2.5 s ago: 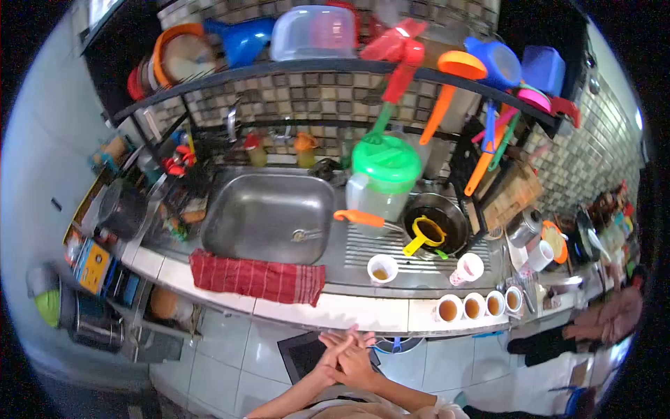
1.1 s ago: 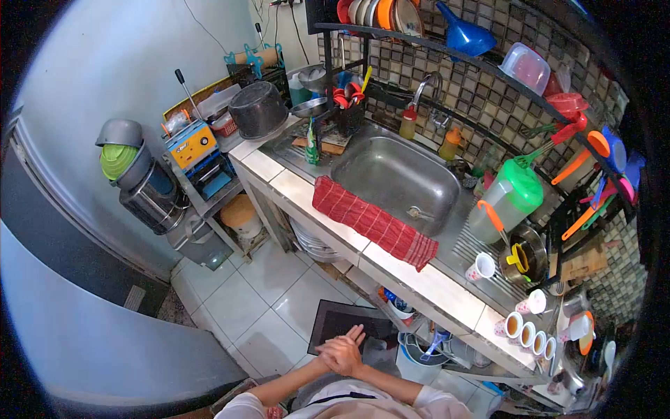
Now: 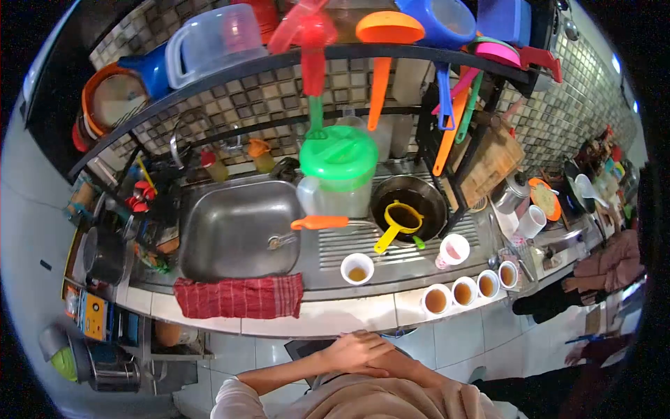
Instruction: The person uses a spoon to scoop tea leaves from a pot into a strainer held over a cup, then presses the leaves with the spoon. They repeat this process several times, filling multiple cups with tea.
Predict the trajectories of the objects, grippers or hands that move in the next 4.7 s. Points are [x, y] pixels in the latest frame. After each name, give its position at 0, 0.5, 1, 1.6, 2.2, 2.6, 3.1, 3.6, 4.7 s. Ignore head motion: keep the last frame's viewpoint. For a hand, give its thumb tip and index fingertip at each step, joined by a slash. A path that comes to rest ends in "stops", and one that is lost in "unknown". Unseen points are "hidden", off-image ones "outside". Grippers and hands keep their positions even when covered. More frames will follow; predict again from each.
green plastic ladle spoon: [418, 241] [418, 241] [418, 241] [413, 233] [428, 208] [415, 213] [419, 211] [413, 214] [417, 209]
left hand: [384, 373]/[392, 344] [393, 245]/[377, 231] [386, 233]/[382, 220] [371, 228]/[374, 214] [373, 229]/[373, 219] [374, 233]/[375, 220] [365, 235]/[375, 217] [377, 232]/[376, 220] [363, 234]/[374, 216]
right hand: [361, 368]/[354, 352] [419, 302]/[423, 273] [430, 260]/[431, 235] [416, 238]/[415, 232] [443, 230]/[439, 220] [434, 234]/[428, 225] [436, 234]/[428, 225] [431, 235]/[424, 224] [434, 232]/[429, 221]

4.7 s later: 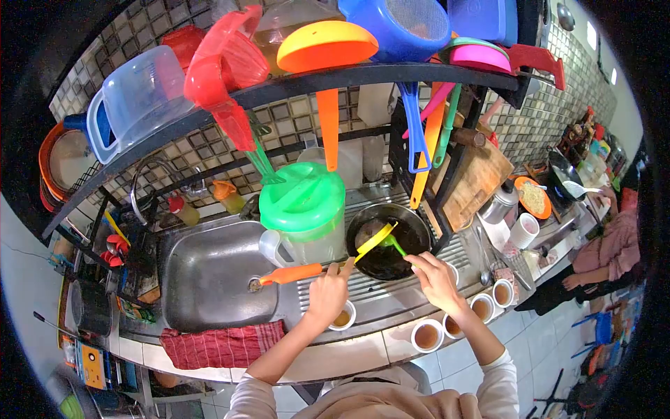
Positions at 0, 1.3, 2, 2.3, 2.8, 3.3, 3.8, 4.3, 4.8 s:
yellow plastic strainer: [375, 240] [373, 244] [383, 241] [379, 241] [376, 237] [351, 294] [332, 313] stops
green plastic ladle spoon: [396, 245] [398, 240] [399, 249] [405, 244] [412, 246] [425, 252] [398, 245] [389, 237] [381, 257]
left hand: [339, 279]/[349, 258] [346, 281]/[345, 267] [346, 285]/[348, 269] [343, 282]/[347, 265] [340, 289]/[345, 269] [344, 358]/[348, 345] [338, 368]/[338, 357] [337, 350]/[350, 356] [348, 350]/[353, 360]
right hand: [417, 270]/[410, 260] [424, 276]/[417, 264] [425, 283]/[419, 271] [433, 277]/[428, 265] [440, 283]/[433, 271] [458, 280]/[454, 266] [425, 266]/[417, 256] [405, 254]/[401, 245] [396, 258]/[391, 252]

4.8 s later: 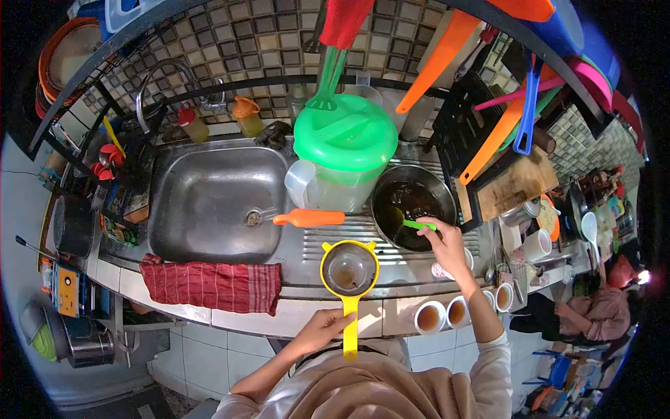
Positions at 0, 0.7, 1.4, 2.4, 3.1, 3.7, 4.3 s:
right hand: [426, 229]/[422, 221] [425, 225]/[421, 215] [449, 209]/[439, 207] stops

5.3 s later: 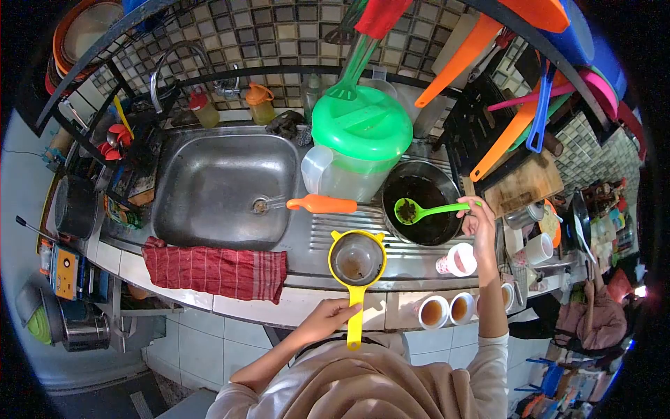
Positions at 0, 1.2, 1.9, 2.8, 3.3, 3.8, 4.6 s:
green plastic ladle spoon: [431, 211] [388, 246] [383, 244] [422, 218] [421, 212] [426, 208] [419, 215]
right hand: [474, 199]/[462, 200] [427, 240]/[414, 243] [428, 279]/[417, 268] [435, 227]/[431, 221] [461, 210]/[450, 209] [438, 222]/[434, 213] [459, 210]/[448, 208]

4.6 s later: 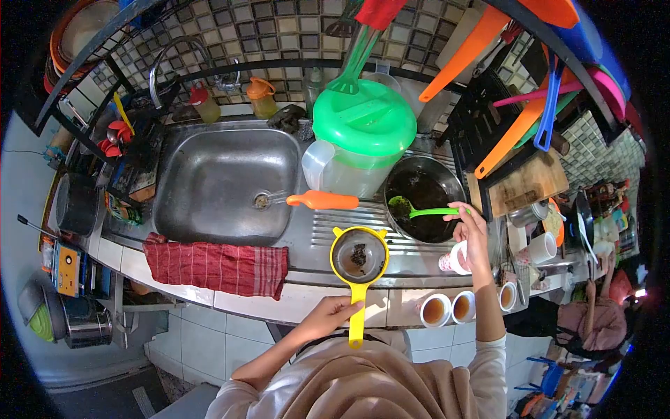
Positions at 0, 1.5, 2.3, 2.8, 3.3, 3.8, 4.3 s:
green plastic ladle spoon: [422, 212] [423, 208] [431, 223] [437, 221] [426, 237] [437, 214] [444, 211]
left hand: [360, 306]/[362, 313] [362, 305]/[363, 314] [362, 305]/[362, 315] [349, 308]/[352, 316] [343, 311]/[349, 313] [350, 304]/[350, 315] [347, 297]/[344, 308]
right hand: [463, 207]/[452, 204] [461, 208]/[450, 204] [453, 222]/[445, 219] [445, 247]/[441, 238] [424, 266]/[426, 254] [444, 234]/[442, 227] [458, 221]/[457, 216]

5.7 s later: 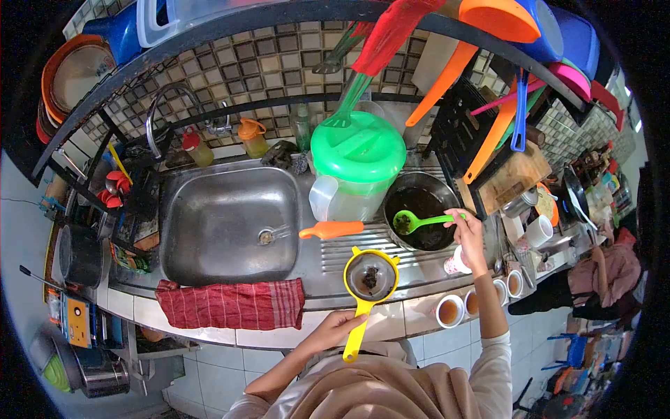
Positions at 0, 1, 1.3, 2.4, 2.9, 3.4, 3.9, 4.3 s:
green plastic ladle spoon: [425, 221] [419, 223] [421, 222] [434, 223] [432, 229] [404, 258] [394, 264] [381, 272]
right hand: [455, 215]/[447, 213] [453, 211]/[445, 212] [456, 210]/[448, 211] [474, 207]/[465, 209] [481, 207]/[471, 212] [448, 230]/[438, 240] [424, 251]/[418, 256] [411, 290]/[407, 284]

